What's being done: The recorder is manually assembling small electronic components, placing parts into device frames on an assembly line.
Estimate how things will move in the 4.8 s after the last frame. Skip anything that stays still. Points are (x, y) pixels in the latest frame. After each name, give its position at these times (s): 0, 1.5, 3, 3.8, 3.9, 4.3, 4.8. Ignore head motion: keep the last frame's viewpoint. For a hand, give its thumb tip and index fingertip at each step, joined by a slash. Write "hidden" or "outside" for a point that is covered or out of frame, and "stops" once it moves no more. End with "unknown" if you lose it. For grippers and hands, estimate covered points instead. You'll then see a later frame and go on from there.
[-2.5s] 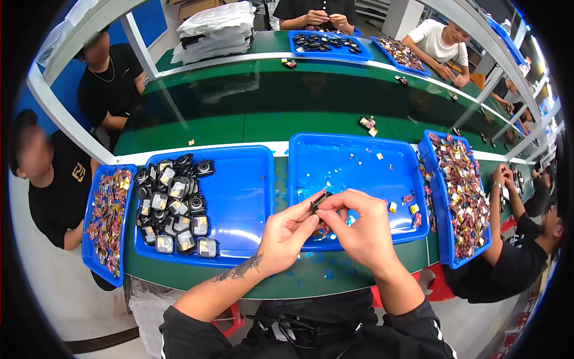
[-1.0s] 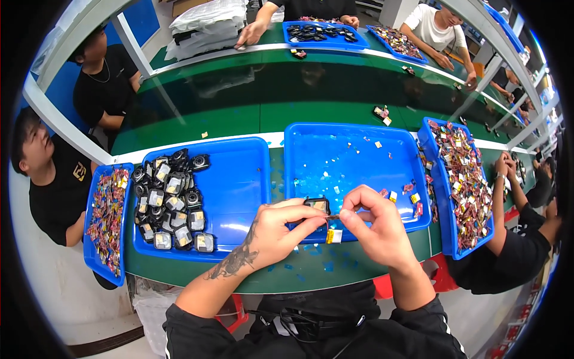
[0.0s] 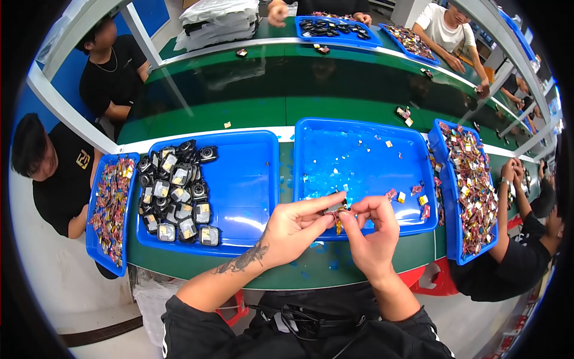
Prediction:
black watch case: (335, 206) (376, 97) stops
red circuit board with battery: (339, 221) (381, 102) stops
black watch case: (207, 154) (306, 186) (297, 202) (292, 188) (292, 192) (289, 188) (301, 200)
red circuit board with battery: (395, 195) (392, 193) (335, 211) outside outside hidden hidden
left hand: (330, 220)/(341, 195) (311, 186)/(316, 174) (320, 198)/(324, 190) (304, 182)/(303, 167) (306, 185)/(306, 170) (301, 187)/(302, 170) (306, 192)/(311, 182)
right hand: (344, 214)/(356, 206) (390, 197)/(391, 191) (335, 220)/(341, 190) outside outside unknown

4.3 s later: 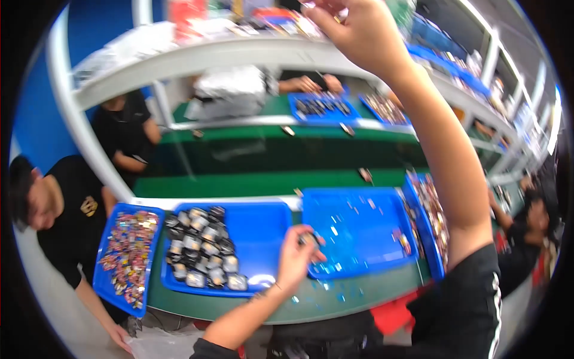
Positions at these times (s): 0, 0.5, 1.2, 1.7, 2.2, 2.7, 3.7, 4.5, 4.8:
black watch case: (308, 241) (335, 237) (332, 252) (322, 240) (332, 243) (333, 233) (331, 233) (335, 237) (338, 241)
red circuit board with battery: (399, 237) (398, 236) (341, 243) (335, 260) (344, 253) (348, 250) (335, 249) (340, 254) (342, 253)
left hand: (311, 242)/(310, 230) (316, 244)/(318, 238) (332, 261)/(337, 256) (334, 264)/(333, 258) (336, 263)/(334, 256) (324, 254)/(324, 235) (324, 257)/(326, 233) (328, 262)/(336, 252) (332, 265)/(337, 260)
right hand: (314, 21)/(313, 13) (399, 238)/(398, 231) (337, 246)/(331, 244) (343, 257)/(344, 255) (336, 251)/(336, 257) (344, 249)/(343, 243) (328, 250)/(333, 247) (342, 255)/(343, 253) (341, 258)/(344, 251)

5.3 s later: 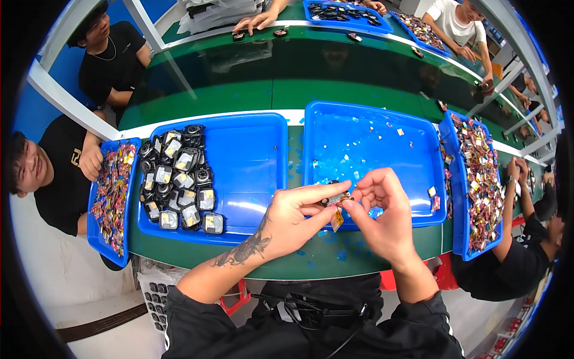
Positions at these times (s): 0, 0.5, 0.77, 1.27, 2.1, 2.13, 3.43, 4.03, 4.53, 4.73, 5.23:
black watch case: (336, 197) (318, 184) (310, 109) (378, 79) stops
red circuit board with battery: (337, 215) (328, 197) (315, 111) (372, 75) stops
handful of red circuit boards: hidden hidden hidden hidden (480, 162) (479, 160) (452, 158) (413, 172) stops
left hand: (332, 210)/(344, 184) (334, 197)/(316, 151) (268, 193)/(261, 162) (228, 228)/(226, 199) (242, 319)/(255, 332) (240, 283)/(251, 286) (263, 224)/(270, 211) (266, 232)/(272, 218) (267, 237)/(275, 222) (255, 234)/(266, 222) (255, 231)/(263, 218)
right hand: (348, 201)/(362, 184) (343, 189)/(348, 164) (333, 112)/(331, 95) (389, 84)/(390, 76) (468, 178)/(466, 146) (469, 180)/(467, 150) (456, 164)/(452, 151) (453, 165)/(445, 141) (466, 172)/(467, 140) (460, 163)/(466, 150) (471, 164)/(471, 153)

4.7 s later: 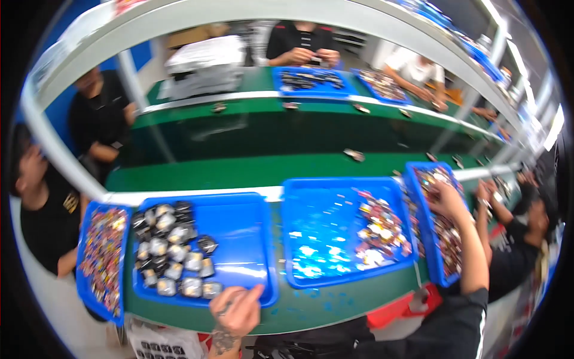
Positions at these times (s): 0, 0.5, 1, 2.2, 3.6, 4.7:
black watch case: (193, 261) (193, 261) (193, 261) (287, 230) (310, 247) (294, 245)
red circuit board with battery: hidden hidden hidden (344, 221) (328, 274) (312, 260)
left hand: (249, 297)/(258, 286) (249, 294)/(256, 284) (261, 290)/(267, 276) (288, 225)/(289, 220) (331, 271)/(333, 254) (317, 268)/(316, 260)
right hand: (428, 205)/(432, 192) (438, 203)/(437, 193) (444, 195)/(448, 187) (348, 224)/(352, 216) (337, 255)/(344, 246) (327, 241)/(327, 234)

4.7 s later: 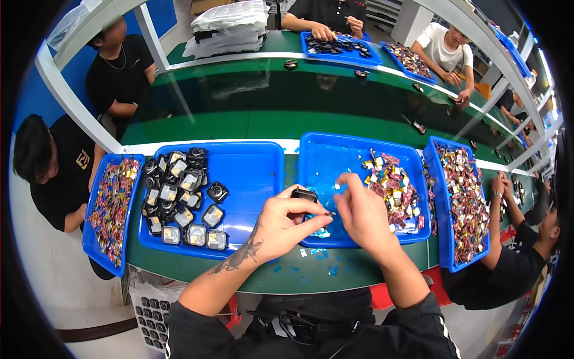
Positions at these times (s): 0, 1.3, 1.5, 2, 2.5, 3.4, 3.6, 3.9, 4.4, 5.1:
black watch case: (304, 196) (318, 195) (318, 196) (326, 199) (319, 193) (331, 198) (329, 199) (322, 199) (325, 117) (337, 123)
red circuit board with battery: (321, 216) (307, 215) (311, 214) (327, 223) (325, 215) (336, 221) (329, 221) (321, 219) (322, 115) (334, 118)
black watch case: (213, 215) (213, 215) (213, 215) (213, 215) (213, 215) (213, 215) (213, 215) (213, 215) (203, 217) (295, 170)
left hand: (326, 226)/(326, 217) (320, 209)/(328, 186) (318, 209)/(327, 187) (318, 209)/(329, 191) (311, 211)/(328, 197) (323, 217)/(332, 198) (323, 216)/(331, 195) (322, 216)/(319, 175) (223, 213)/(215, 201) (295, 163)/(298, 158)
right hand: (339, 200)/(340, 193) (330, 205)/(333, 201) (330, 205)/(332, 202) (331, 205)/(342, 196) (338, 215)/(339, 209) (335, 211)/(346, 203) (335, 211)/(348, 205) (335, 210)/(348, 185) (327, 126)/(332, 109) (360, 199)/(363, 189)

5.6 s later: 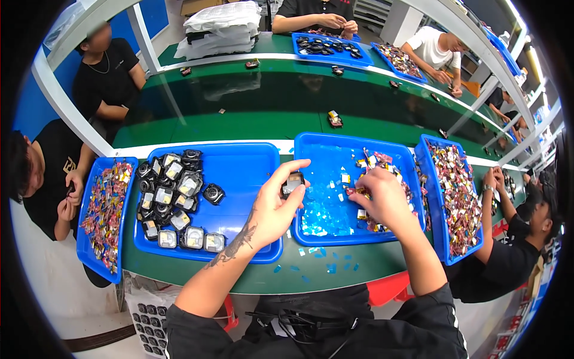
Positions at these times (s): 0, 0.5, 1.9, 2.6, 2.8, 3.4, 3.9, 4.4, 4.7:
black watch case: (292, 184) (307, 193) (296, 186) (322, 191) (327, 189) (330, 194) (322, 183) (335, 206) (342, 210)
red circuit board with battery: (352, 191) (350, 189) (320, 200) (326, 213) (326, 210) (327, 218) (329, 207) (332, 236) (333, 213)
left hand: (305, 190)/(308, 163) (318, 208)/(336, 196) (317, 200)/(319, 198) (319, 205)/(326, 182) (320, 206)/(330, 185) (322, 212)/(332, 188) (313, 194)/(321, 173) (328, 227)/(340, 211) (336, 233)/(344, 225)
right hand: (357, 192)/(363, 185) (357, 182)/(355, 190) (333, 197)/(333, 189) (326, 201)/(327, 193) (331, 203)/(333, 198) (332, 207)/(336, 204) (338, 217)/(345, 204) (352, 227)/(349, 218) (348, 223)/(352, 208)

